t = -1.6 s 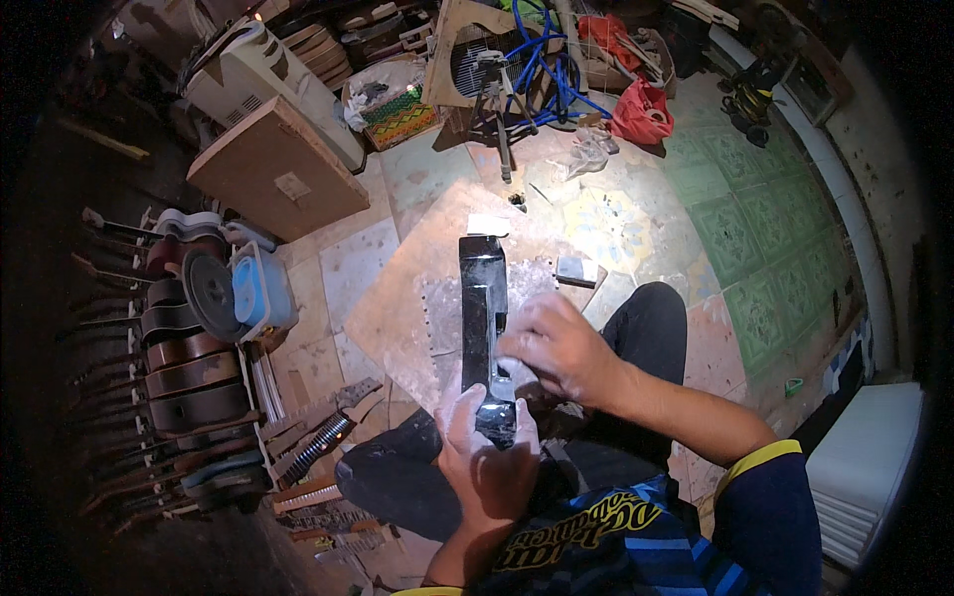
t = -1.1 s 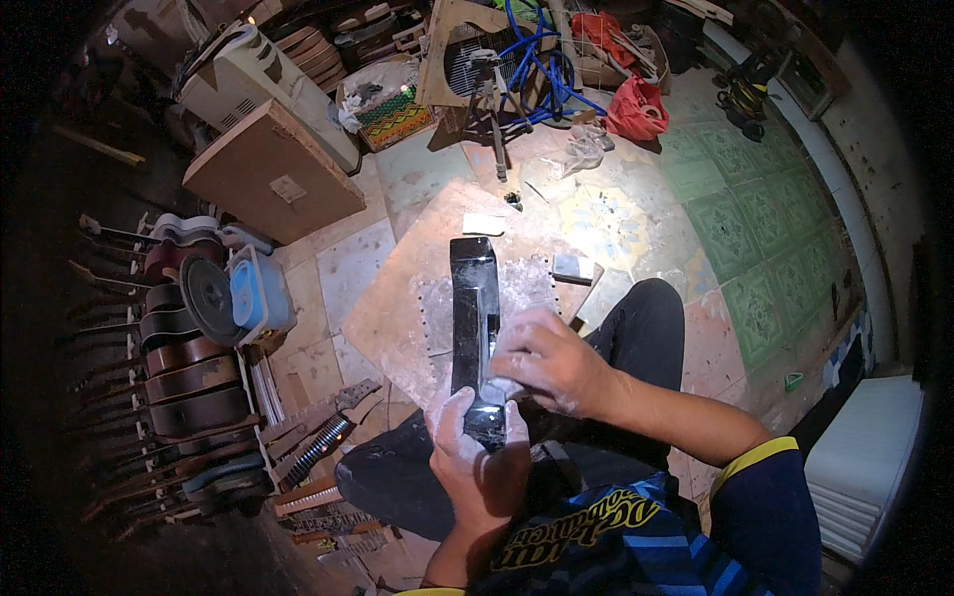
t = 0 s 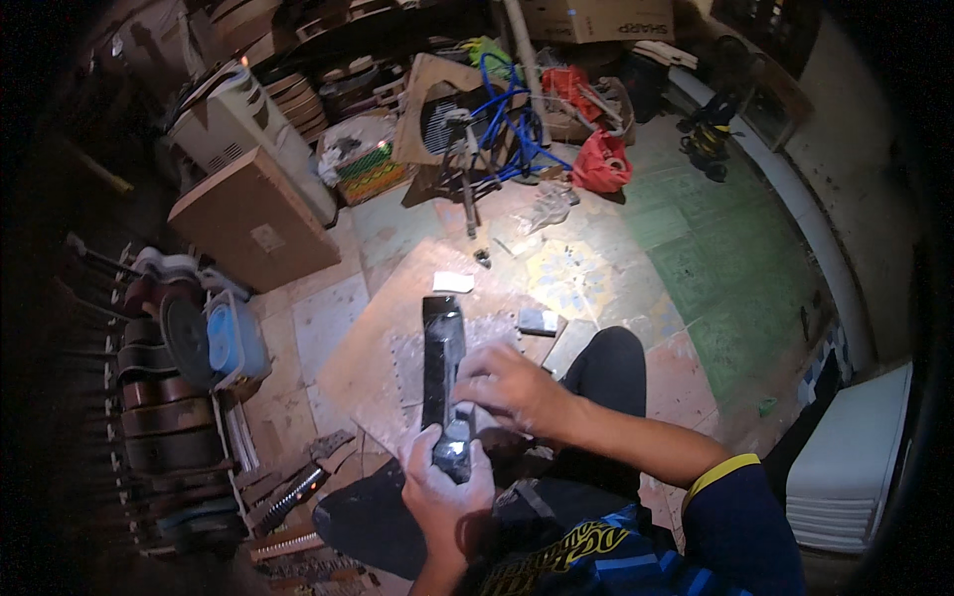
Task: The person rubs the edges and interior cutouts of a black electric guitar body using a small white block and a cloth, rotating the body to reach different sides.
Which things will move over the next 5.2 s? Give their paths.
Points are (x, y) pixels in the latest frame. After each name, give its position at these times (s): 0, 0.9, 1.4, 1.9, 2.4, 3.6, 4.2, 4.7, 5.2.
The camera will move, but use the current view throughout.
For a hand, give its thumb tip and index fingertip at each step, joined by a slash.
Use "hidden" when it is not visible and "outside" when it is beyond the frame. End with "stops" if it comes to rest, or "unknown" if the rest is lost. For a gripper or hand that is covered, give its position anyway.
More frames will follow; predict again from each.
small folded white sanding pad: (464, 408) (483, 399) (478, 447) (495, 373) (469, 359) (480, 363) (467, 366) stops
left hand: (474, 448)/(423, 428) (483, 456)/(439, 435) (454, 444)/(402, 428) (454, 449)/(401, 428) (484, 449)/(436, 431) (499, 447)/(454, 428) (486, 453)/(435, 437) (479, 459)/(423, 441) (490, 459)/(427, 439)
right hand: (483, 417)/(460, 405) (494, 412)/(482, 392) (496, 453)/(470, 438) (480, 377)/(476, 378) (462, 362)/(468, 370) (463, 371)/(468, 383) (453, 379)/(462, 390) stops

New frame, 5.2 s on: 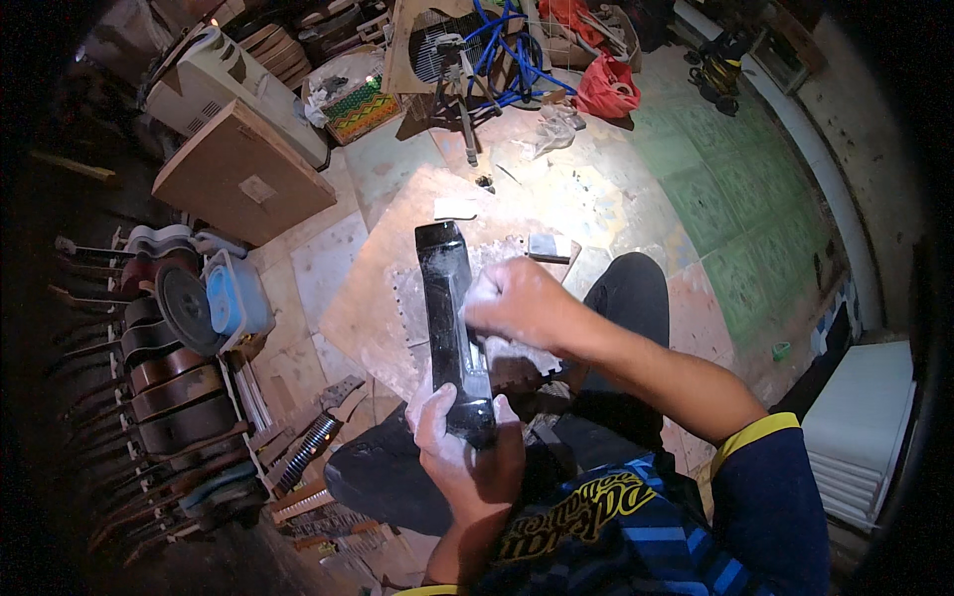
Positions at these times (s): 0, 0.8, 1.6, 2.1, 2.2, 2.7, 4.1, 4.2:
small folded white sanding pad: (475, 297) (474, 296) (482, 328) (484, 336) (491, 320) (489, 328) (487, 342) (491, 332)
right hand: (462, 318)/(480, 324) (466, 330)/(478, 336) (477, 348)/(488, 355) (482, 355)/(488, 358) (479, 352)/(489, 358) (482, 360)/(489, 365) (484, 357)/(496, 362) (488, 350)/(499, 354)

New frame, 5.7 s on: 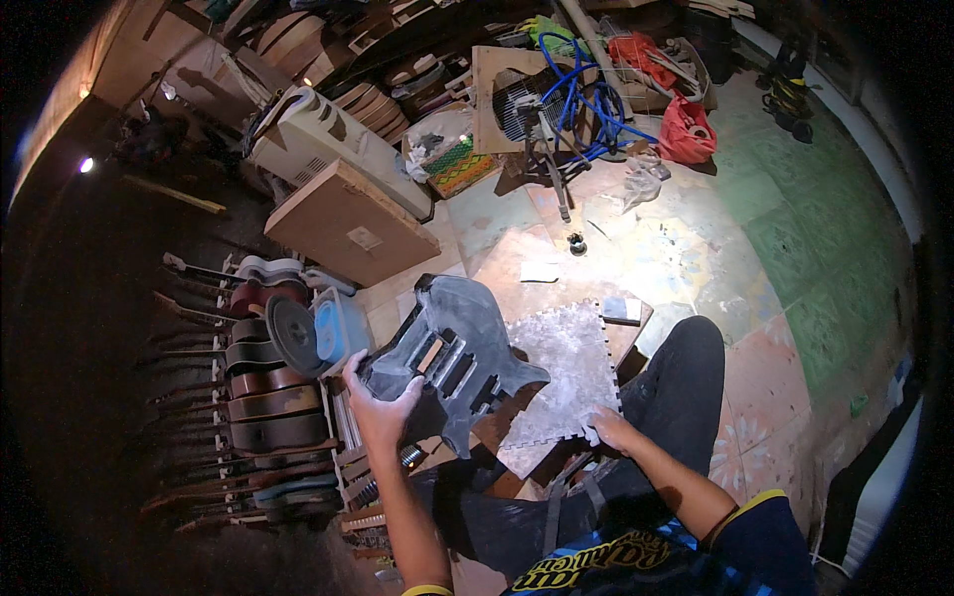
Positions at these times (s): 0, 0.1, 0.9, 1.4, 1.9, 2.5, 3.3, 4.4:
black electric guitar body: (452, 359) (455, 354) (476, 367) (479, 371) (479, 370) (466, 362) (468, 350) (462, 343)
small folded white sanding pad: (590, 434) (590, 430) (584, 435) (583, 434) (583, 433) (584, 431) (584, 428) (615, 402)
left hand: (420, 379)/(367, 350) (423, 374)/(370, 344) (452, 404)/(399, 363) (457, 413)/(404, 371) (442, 398)/(403, 368) (417, 379)/(390, 358) (451, 370)/(392, 329) (447, 338)/(393, 300)
right hand: (586, 418)/(582, 413) (589, 416)/(586, 410) (581, 426)/(581, 425) (583, 430)/(587, 423) (586, 429)/(589, 425) (586, 426)/(586, 424) (584, 424)/(588, 417) (604, 389)/(601, 386)

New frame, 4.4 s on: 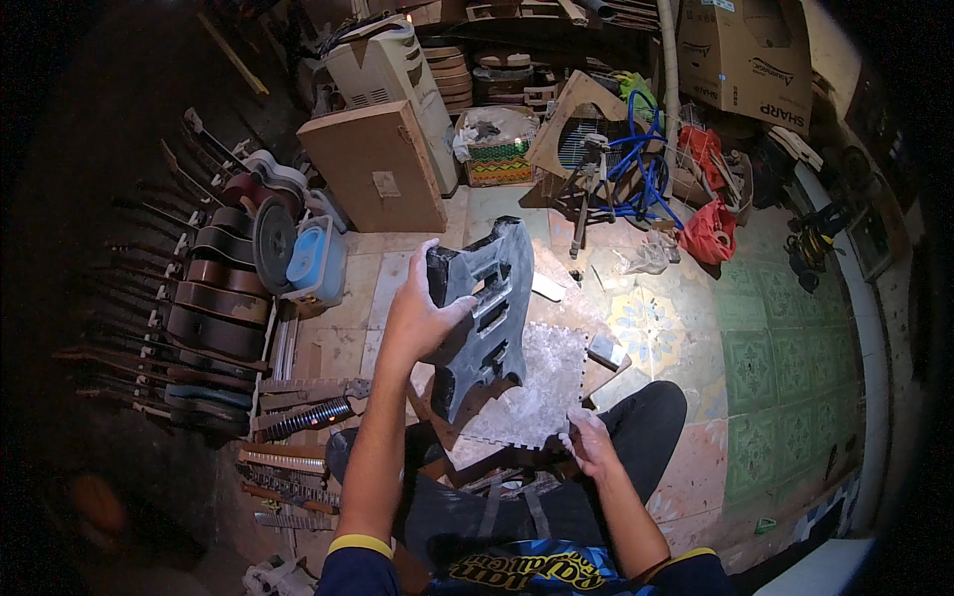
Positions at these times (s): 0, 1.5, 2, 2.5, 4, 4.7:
black electric guitar body: (481, 313) (513, 320) (519, 312) (528, 309) (547, 345) (596, 371)
small folded white sanding pad: (574, 428) (596, 277) (559, 306) (538, 285) hidden hidden
left hand: (470, 301)/(433, 244) (499, 337)/(479, 271) (506, 332)/(490, 265) (502, 336)/(490, 264) (431, 395)/(445, 384) (516, 372)/(547, 377)
right hand: (569, 413)/(566, 409) (596, 312)/(592, 270) (570, 328)/(551, 306) (539, 331)/(540, 279) (600, 304)/(605, 276) (635, 341)/(664, 310)

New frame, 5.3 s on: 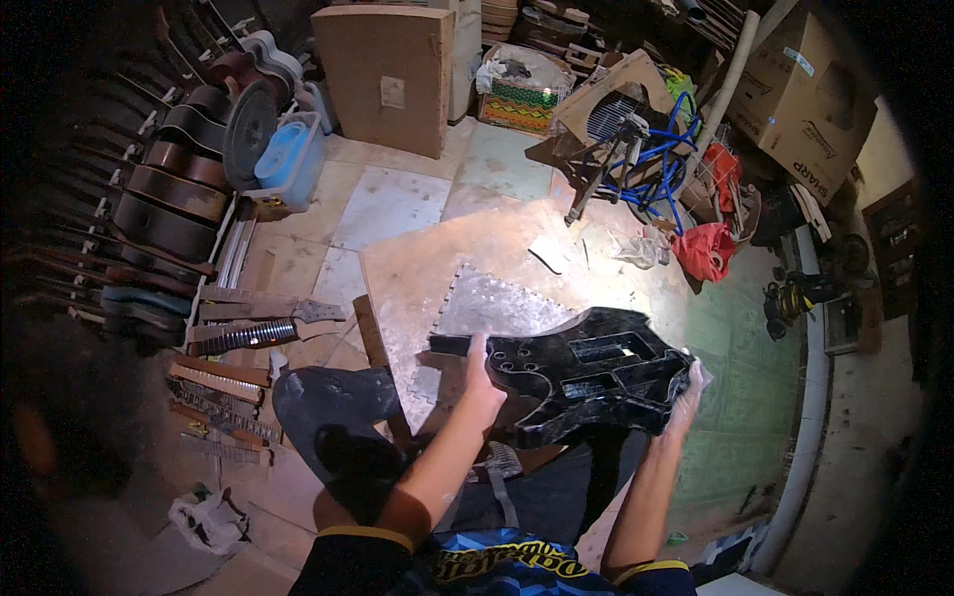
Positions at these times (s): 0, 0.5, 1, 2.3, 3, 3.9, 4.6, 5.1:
black electric guitar body: (578, 375) (480, 368) (537, 359) (555, 371) (559, 370) (548, 394) (520, 394) (521, 397)
small folded white sanding pad: hidden hidden (583, 379) (484, 388) (484, 396) (570, 407) (518, 433) (524, 435)
left hand: (482, 327)/(505, 331) (383, 364)/(382, 353) (468, 403)/(456, 397) (463, 417)/(453, 411) (466, 409)/(453, 396) (572, 493)/(531, 465) (536, 499)/(506, 470) (533, 508)/(492, 473)
right hand: (691, 362)/(684, 352) (553, 350)/(539, 345) (586, 392)/(574, 382) (470, 442)/(461, 396) (485, 432)/(483, 388) (588, 450)/(577, 405) (547, 479)/(511, 446) (549, 464)/(513, 440)

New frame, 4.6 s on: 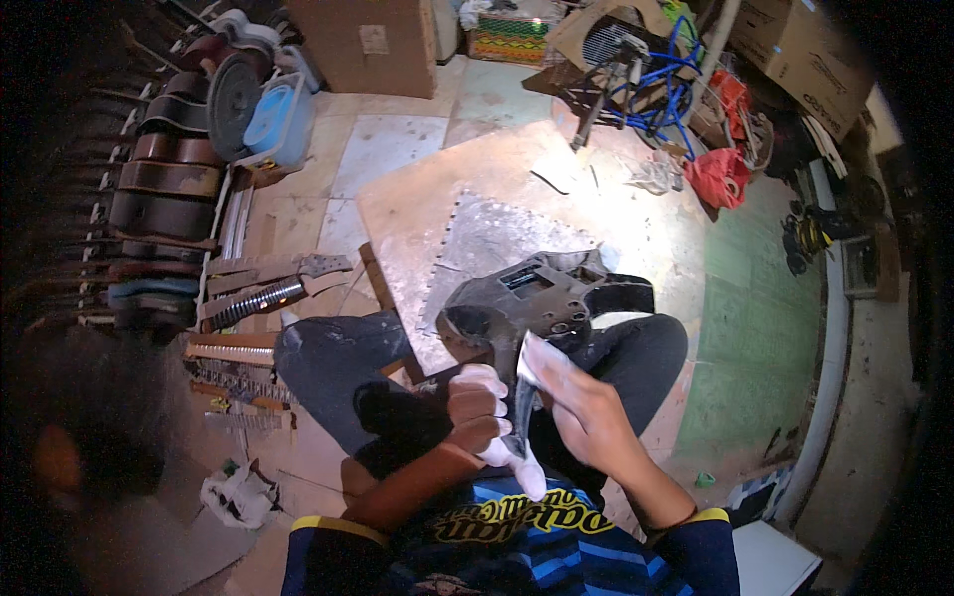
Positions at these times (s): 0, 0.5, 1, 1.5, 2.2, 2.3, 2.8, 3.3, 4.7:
black electric guitar body: (529, 313) (529, 316) (545, 309) (575, 296) (577, 283) (574, 287) (578, 280) (571, 284) (570, 287)
small folded white sanding pad: (531, 359) (537, 361) (532, 357) (529, 337) (489, 349) (516, 316) (487, 344) (490, 342) (514, 330)
left hand: (555, 435)/(517, 401) (551, 446)/(502, 406) (542, 427)/(479, 372) (506, 422)/(464, 319) (465, 371)/(453, 272) (465, 368)/(452, 267) (487, 368)/(433, 260) (477, 357)/(435, 246) (462, 343)/(430, 259)
right hand: (567, 412)/(524, 374) (567, 394)/(524, 366) (542, 411)/(518, 379) (525, 397)/(513, 344) (517, 394)/(495, 338) (523, 380)/(506, 322) (498, 385)/(488, 335) (508, 386)/(494, 345) (519, 382)/(506, 336)

